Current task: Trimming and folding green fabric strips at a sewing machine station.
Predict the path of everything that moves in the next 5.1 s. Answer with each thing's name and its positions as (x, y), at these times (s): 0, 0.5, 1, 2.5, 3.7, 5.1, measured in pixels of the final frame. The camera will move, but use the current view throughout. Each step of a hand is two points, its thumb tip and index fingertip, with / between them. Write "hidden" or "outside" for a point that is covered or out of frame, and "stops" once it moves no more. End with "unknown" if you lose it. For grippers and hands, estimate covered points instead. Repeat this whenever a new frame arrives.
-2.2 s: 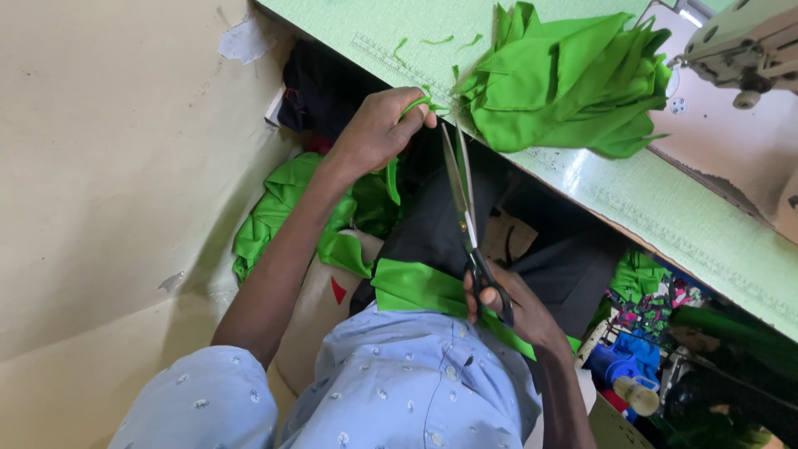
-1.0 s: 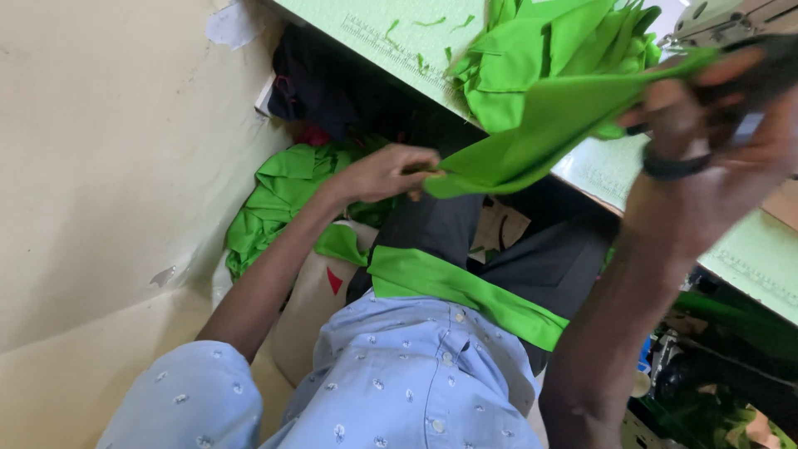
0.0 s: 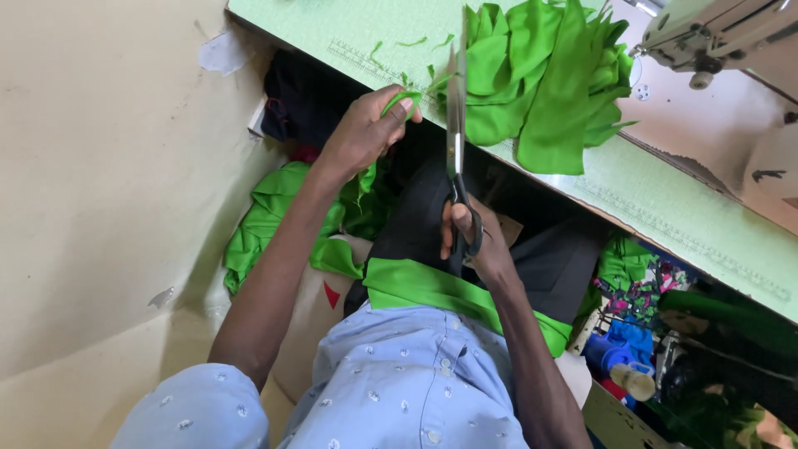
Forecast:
black-handled scissors: (456, 168) (444, 229) (448, 258) (566, 218) (671, 261) (707, 136)
pile of green fabric pieces: (517, 75) (517, 75) (517, 75) (517, 75) (449, 17) outside
tapered green fabric piece: (369, 168) (355, 185) (350, 140) (484, 129) hidden hidden
left hand: (407, 100)/(414, 122) (408, 122)/(411, 151) (336, 47)/(361, 68) (480, 36)/(505, 57) (431, 10)/outside outside
right hand: (453, 210)/(443, 225) (448, 280)/(437, 283) (471, 314)/(445, 317) (544, 282)/(521, 279) (652, 288)/(622, 301) (679, 179)/(708, 174)

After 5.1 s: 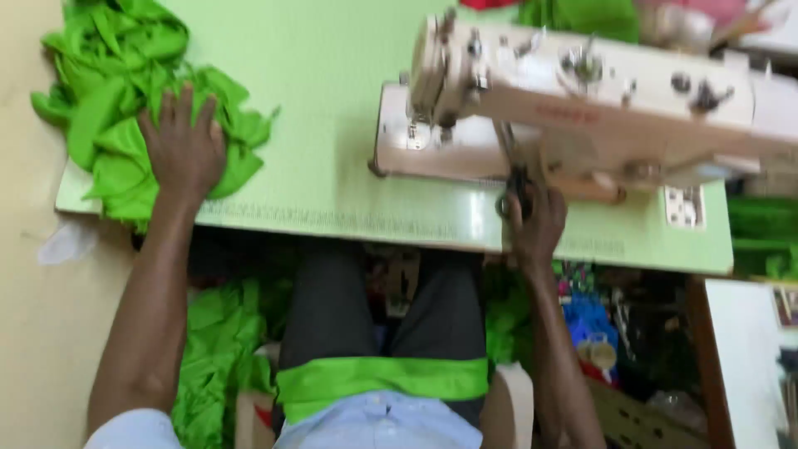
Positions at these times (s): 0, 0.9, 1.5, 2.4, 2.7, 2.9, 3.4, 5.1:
black-handled scissors: (514, 168) (537, 176) stops
pile of green fabric pieces: (181, 143) (160, 236) stops
long green fabric strip: (384, 377) (384, 377) (384, 377) (384, 377) (384, 377) (384, 377) (444, 337) (259, 373)
left hand: (220, 133)/(217, 113) (434, 244)/(430, 218) (395, 160)/(390, 128) (388, 138)/(377, 110) (395, 213)/(388, 187) (392, 292)/(390, 259) (377, 370)/(383, 379) (366, 312)/(372, 308)
right hand: (512, 208)/(529, 197) (452, 208)/(454, 197) (458, 215)/(463, 199) (447, 247)/(466, 213) (441, 256)/(460, 222) (433, 361)/(423, 326) (533, 309)/(530, 306) (469, 363)/(472, 331)

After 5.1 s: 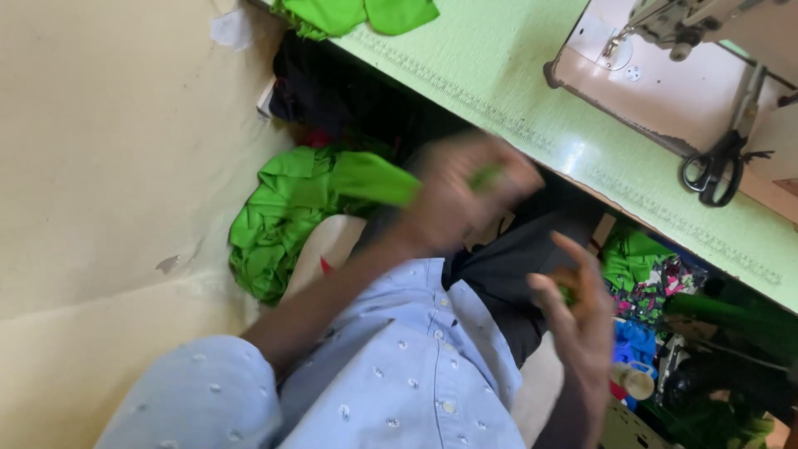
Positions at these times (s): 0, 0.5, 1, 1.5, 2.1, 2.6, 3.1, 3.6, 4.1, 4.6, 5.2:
black-handled scissors: (733, 137) (733, 137) (733, 137) (733, 137) (733, 137) (733, 137) (733, 137) (733, 137) (722, 146) (520, 260) (504, 252)
long green fabric strip: (387, 182) (594, 331) (557, 239) (451, 181) (462, 194) (568, 251) (526, 216) (489, 212) (483, 197) (478, 170) (479, 172)
long green fabric strip: hidden hidden (389, 209) (444, 261) stops
left hand: (523, 170)/(522, 172) (473, 279)/(472, 271) (452, 237)/(469, 225) (386, 147)/(419, 131) (302, 107)/(307, 94) (558, 266)/(583, 218) (531, 220)/(537, 213) (493, 203)/(488, 208) (495, 178)/(472, 193) (491, 146)/(485, 162) (491, 151)/(470, 170)

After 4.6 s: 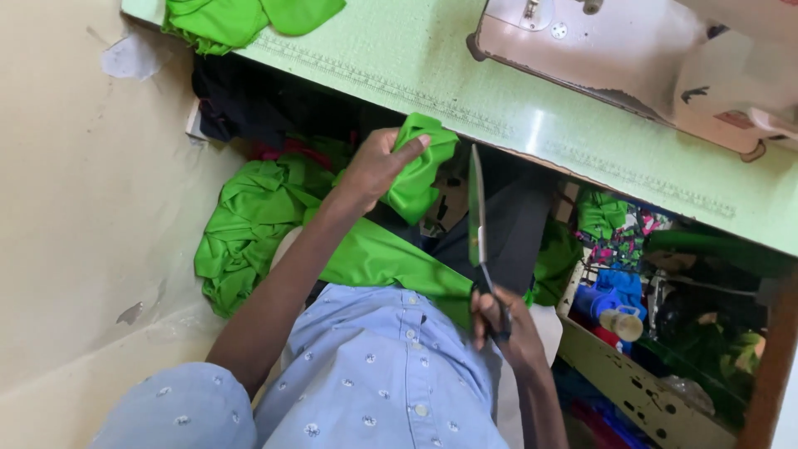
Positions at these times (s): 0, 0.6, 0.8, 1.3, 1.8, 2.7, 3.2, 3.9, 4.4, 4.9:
black-handled scissors: (480, 249) (462, 246) (469, 248) (467, 247) (601, 195) (669, 108) stops
long green fabric strip: (418, 168) (414, 174) (422, 177) (414, 181) (429, 185) (595, 210) (547, 225) (503, 87) (464, 80) (478, 70)
left hand: (428, 140)/(427, 156) (425, 148)/(409, 171) (434, 151)/(416, 174) (422, 159)/(405, 177) (435, 168)/(427, 181) (448, 200)/(456, 190) (316, 226)/(329, 215) (499, 60)/(495, 49) (443, 85)/(428, 29) (460, 58)/outside
right hand: (482, 297)/(472, 310) (456, 297)/(448, 315) (460, 300)/(451, 313) (464, 293)/(455, 308) (583, 230)/(562, 246) (717, 196)/(724, 197) outside (623, 100)/(644, 85) (555, 120)/(593, 93) (552, 98)/(602, 61)

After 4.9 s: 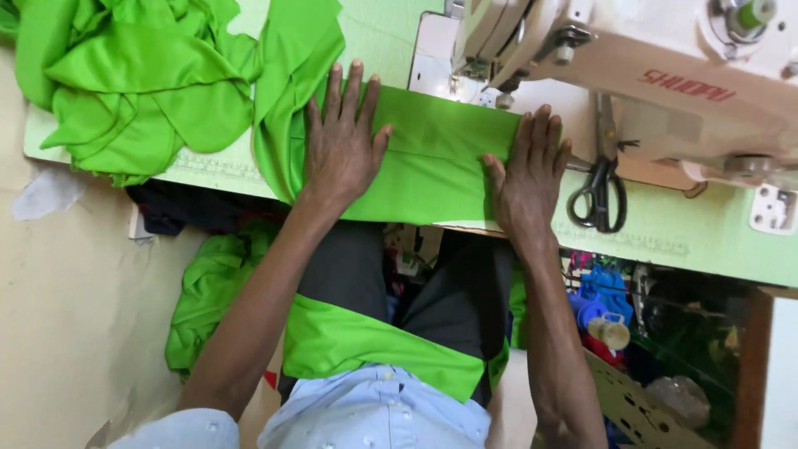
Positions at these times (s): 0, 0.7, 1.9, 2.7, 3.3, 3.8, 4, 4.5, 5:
long green fabric strip: (405, 156) (385, 185) stops
small green fabric piece: hidden hidden (170, 32) (441, 297) (428, 263) (426, 272) (435, 264) (431, 149) (449, 158)
left hand: (390, 136)/(372, 82) (392, 170)/(373, 117) (201, 29)/(187, 25) (438, 283)/(441, 298) (431, 274)/(425, 248) (429, 267)/(426, 216) (427, 253)/(431, 247) (397, 124)/(390, 118) (406, 129)/(410, 127)
right hand: (488, 162)/(529, 121) (475, 200)/(510, 157) (460, 221)/(463, 202) (466, 244)/(468, 257) (428, 245)/(437, 234) (463, 240)/(465, 230) (459, 253)/(458, 231) (491, 145)/(487, 144) (515, 152)/(520, 156)

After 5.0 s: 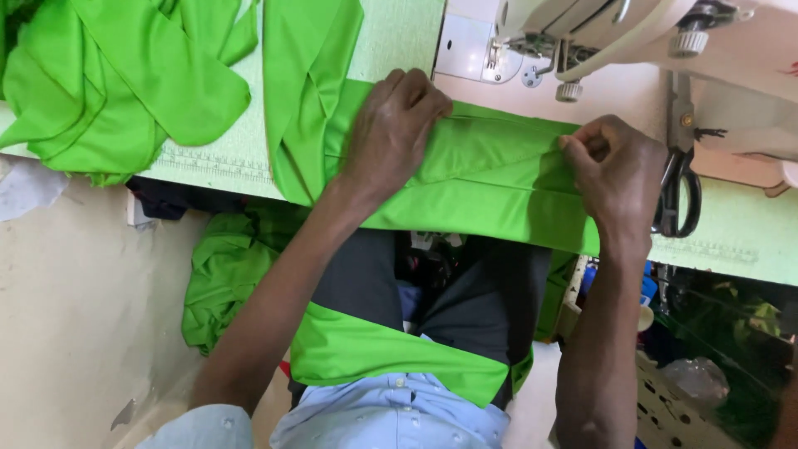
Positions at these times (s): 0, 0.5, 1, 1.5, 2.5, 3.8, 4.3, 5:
long green fabric strip: (430, 203) (430, 203) (430, 203) (430, 203) (460, 202) (476, 147) (467, 152) (469, 157)
small green fabric piece: (486, 147) (453, 153) (453, 154) (481, 155) (481, 143) (506, 92) (510, 97) (514, 96)
left hand: (437, 112)/(443, 109) (440, 113)/(444, 111) (439, 113)/(444, 106) (468, 137)/(463, 131) (467, 94)/(464, 101) (484, 103)/(495, 68) (477, 102)/(493, 71) (478, 98)/(499, 69)
right hand: (567, 141)/(573, 146) (482, 122)/(489, 123) (482, 122)/(490, 127) (504, 151)/(525, 134) (500, 117)/(516, 129) unknown

